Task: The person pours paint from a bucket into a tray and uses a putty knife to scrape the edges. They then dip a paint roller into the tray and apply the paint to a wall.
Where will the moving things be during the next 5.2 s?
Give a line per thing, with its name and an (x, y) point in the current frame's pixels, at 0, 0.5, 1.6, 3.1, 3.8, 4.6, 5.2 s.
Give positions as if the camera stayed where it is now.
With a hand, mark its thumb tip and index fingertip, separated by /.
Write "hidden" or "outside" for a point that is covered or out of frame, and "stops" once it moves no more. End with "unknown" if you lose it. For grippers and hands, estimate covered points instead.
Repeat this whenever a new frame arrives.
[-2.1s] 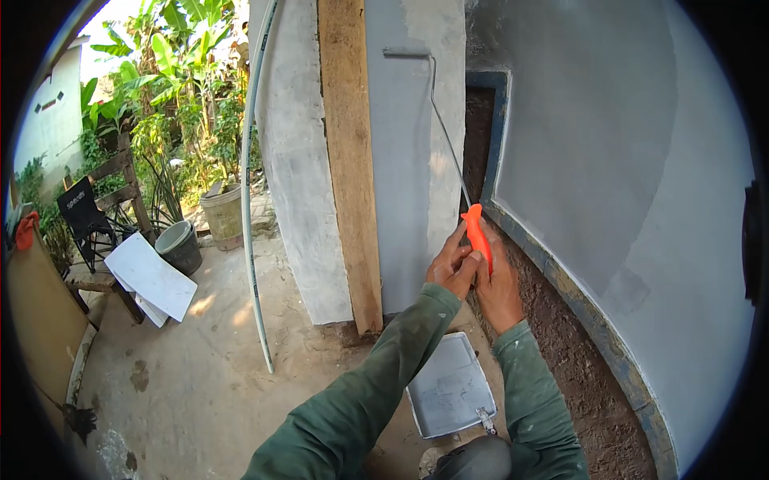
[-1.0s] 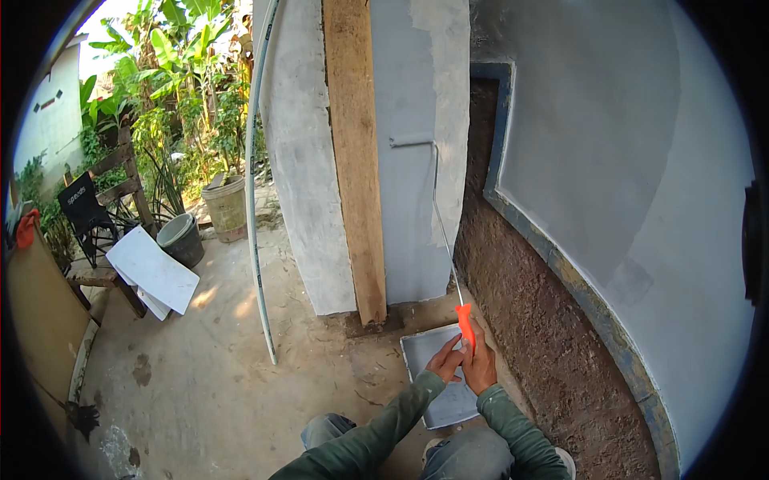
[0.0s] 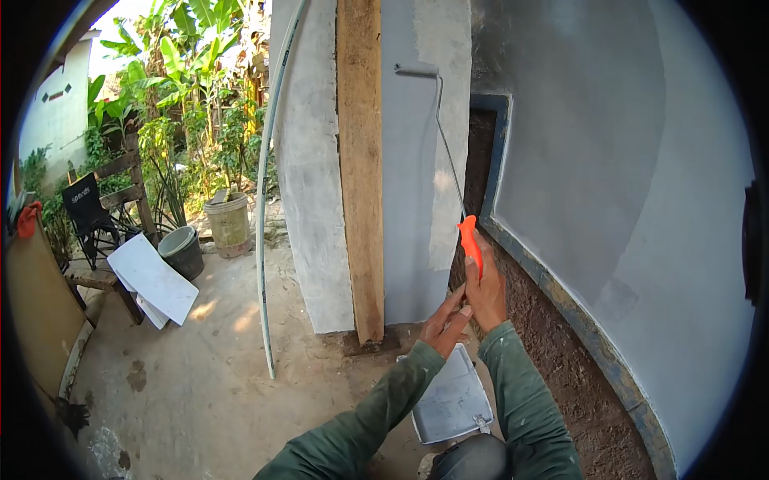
paint roller with orange handle: (466, 226) (477, 141) (470, 37) (484, 143) (515, 218) (469, 46) (480, 161)
left hand: (467, 310)/(462, 284) (455, 314)/(453, 293) (370, 202)/(364, 164) (362, 212)/(362, 165) (364, 212)/(363, 164) (359, 214)/(360, 165) (358, 214)/(362, 165)
right hand: (474, 260)/(479, 231) (487, 171)/(490, 146) (483, 58)/(486, 49) (493, 172)/(495, 152) (525, 252)/(530, 225) (480, 64)/(485, 54) (490, 191)/(491, 170)

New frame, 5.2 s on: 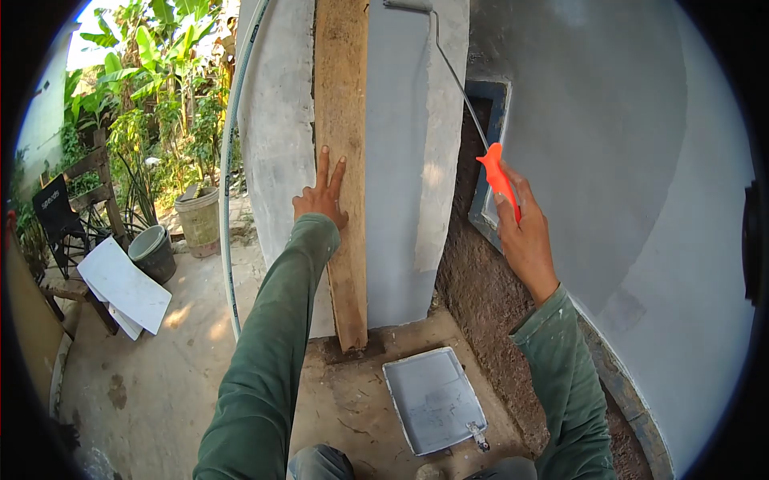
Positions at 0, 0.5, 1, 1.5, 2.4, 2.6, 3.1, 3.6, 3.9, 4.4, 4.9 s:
paint roller with orange handle: (491, 158) (485, 265) (475, 330) (453, 380) (451, 388) (451, 368) (521, 391) (528, 448) (508, 411) (459, 345) (395, 374)
left hand: (337, 216)/(341, 158) (338, 217)/(342, 159) (336, 216)/(343, 159) (339, 216)/(343, 160) (340, 215)/(346, 160) (340, 213)/(347, 159) (337, 212)/(338, 159) (390, 282)/(390, 244) (498, 423)/(507, 386) (467, 360)/(459, 345) (386, 365)/(381, 360)
right hand: (504, 197)/(504, 169) (494, 303)/(500, 271) (480, 362)/(487, 336) (454, 406)/(461, 386) (455, 407)/(460, 392) (455, 390)/(460, 372) (525, 417)/(530, 398) (546, 458)/(547, 441) (538, 417)/(540, 403) (512, 344)/(518, 347) (476, 442)/(491, 433)

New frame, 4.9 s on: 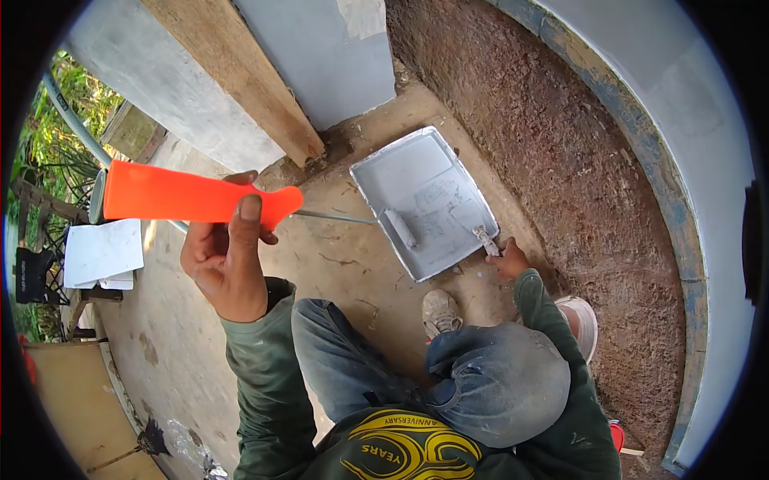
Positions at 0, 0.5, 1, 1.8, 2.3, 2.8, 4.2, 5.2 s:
paint roller with orange handle: (276, 204) (261, 241) (251, 254) (259, 259) stops
paint-stained putty knife: (487, 241) (424, 176) (416, 127) (447, 155) (435, 162) (421, 169) (394, 174) (437, 174)
left hand: (240, 196)/(247, 184) (223, 257)/(222, 236) (220, 269)/(218, 259) (230, 281)/(216, 256) (228, 281)/(217, 257) (229, 284)/(217, 258) (228, 282)/(217, 258) (227, 277)/(218, 255)
right hand: (488, 258)/(506, 244) (441, 173)/(449, 163) (419, 125)/(426, 118) (463, 149)/(468, 153) (452, 159)/(455, 162) (441, 163)/(443, 165) (413, 169)/(415, 170) (456, 177)/(457, 177)

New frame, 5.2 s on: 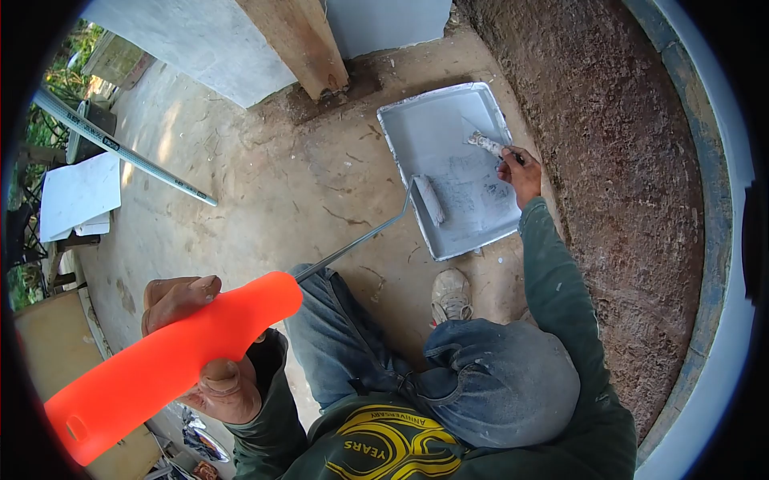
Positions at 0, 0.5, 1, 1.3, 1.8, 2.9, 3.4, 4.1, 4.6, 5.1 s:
paint roller with orange handle: (275, 295) (272, 301) (286, 309) (297, 316) (304, 313) (292, 313) (314, 332) stops
paint-stained putty knife: (484, 143) (452, 145) (445, 136) (463, 125) (504, 118) (446, 141) (446, 135) (517, 137) (479, 145) (440, 149)
left hand: (219, 364)/(193, 279) (228, 363)/(189, 281) (246, 379)/(201, 287) (257, 388)/(207, 295) (257, 395)/(212, 290) (248, 388)/(212, 294) (282, 408)/(218, 312) stops
right hand: (504, 151)/(503, 151) (473, 151)/(472, 151) (473, 144)/(471, 144) (491, 135)/(491, 130) (526, 132)/(531, 122) (466, 149)/(466, 147) (475, 148)/(472, 144) (531, 150)/(536, 139) (500, 155)/(500, 153) (464, 156)/(462, 155)

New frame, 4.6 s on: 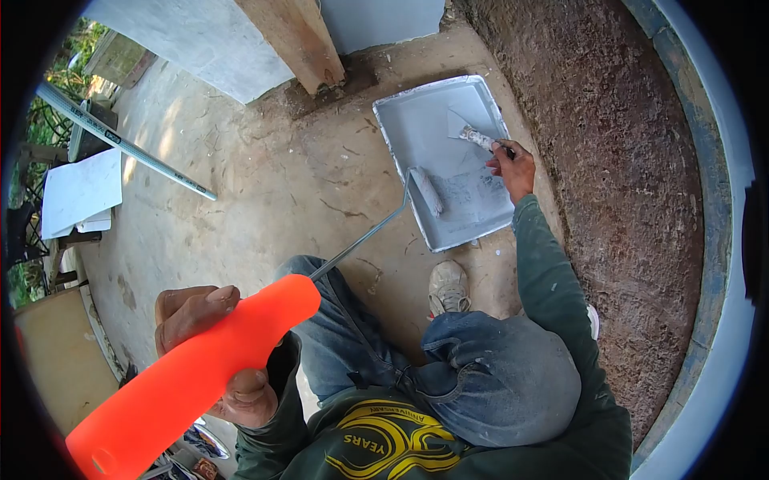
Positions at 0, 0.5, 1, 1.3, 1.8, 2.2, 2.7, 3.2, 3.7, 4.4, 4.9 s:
paint roller with orange handle: (293, 299) (294, 301) (299, 304) (304, 307) (302, 301) (295, 302) (315, 325) (341, 346) (328, 320) (280, 298) (274, 297)
paint-stained putty knife: (475, 137) (436, 140) (465, 117) (486, 106) (501, 117) (461, 133) (436, 134) (473, 107) (496, 92) (490, 75) (484, 76)
left hand: (255, 376)/(201, 281) (257, 375)/(204, 284) (263, 380)/(209, 283) (271, 385)/(214, 288) (259, 389)/(219, 280) (251, 376)/(206, 284) (291, 402)/(222, 310) (326, 430)/(262, 324) (304, 405)/(228, 309) (197, 363)/(171, 284) (184, 362)/(157, 281)
right hand: (495, 145)/(495, 144) (459, 147)/(458, 146) (493, 131)/(492, 126) (512, 125)/(515, 117) (516, 135)/(520, 129) (480, 143)/(481, 140) (461, 144)/(459, 141) (502, 122)/(503, 115) (509, 91)/(510, 78) (501, 64)/(500, 53) (496, 58)/(501, 50)

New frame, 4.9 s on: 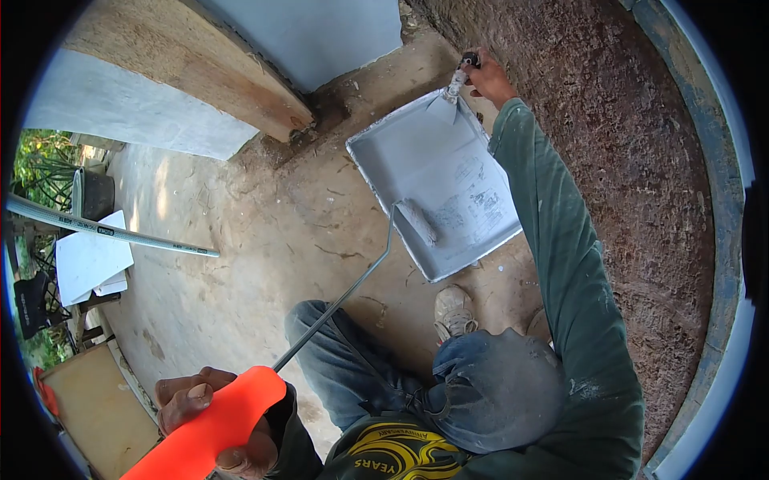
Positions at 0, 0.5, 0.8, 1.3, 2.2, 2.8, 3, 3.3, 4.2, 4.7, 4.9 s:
paint roller with orange handle: (261, 388) (263, 387) (275, 392) outside (598, 422) (571, 375) (578, 386) (586, 397) (573, 417) (501, 345) (502, 352)
left hand: (202, 447)/(170, 386) (218, 448)/(195, 382) (243, 448)/(202, 378) (581, 473)/(595, 474) (410, 275)/(409, 271) (423, 271)/(428, 274) (424, 273)/(428, 276) (423, 273)/(425, 276) (417, 270)/(420, 273) stops
right hand: (463, 65)/(468, 53) (464, 70)/(475, 61) (478, 76)/(501, 56) unknown

